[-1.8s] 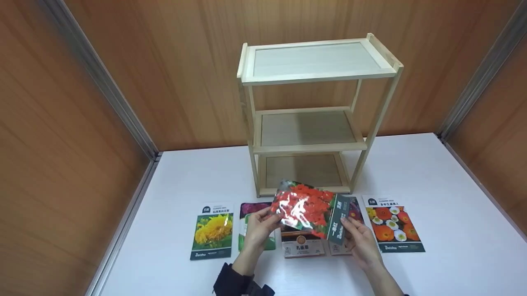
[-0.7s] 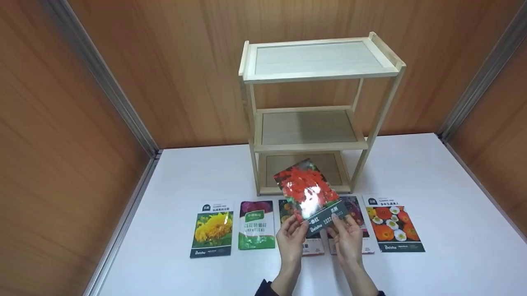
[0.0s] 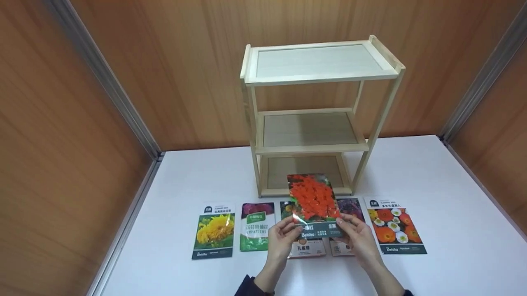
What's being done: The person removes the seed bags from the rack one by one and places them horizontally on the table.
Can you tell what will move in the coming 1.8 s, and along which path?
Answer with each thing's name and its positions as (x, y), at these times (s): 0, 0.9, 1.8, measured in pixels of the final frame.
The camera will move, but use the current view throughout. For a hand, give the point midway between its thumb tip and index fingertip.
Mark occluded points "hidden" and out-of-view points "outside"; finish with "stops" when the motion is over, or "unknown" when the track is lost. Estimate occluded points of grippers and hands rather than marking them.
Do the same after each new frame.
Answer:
red salvia seed bag: (315, 206) (325, 216) hidden
right hand: (334, 217) (346, 222) unknown

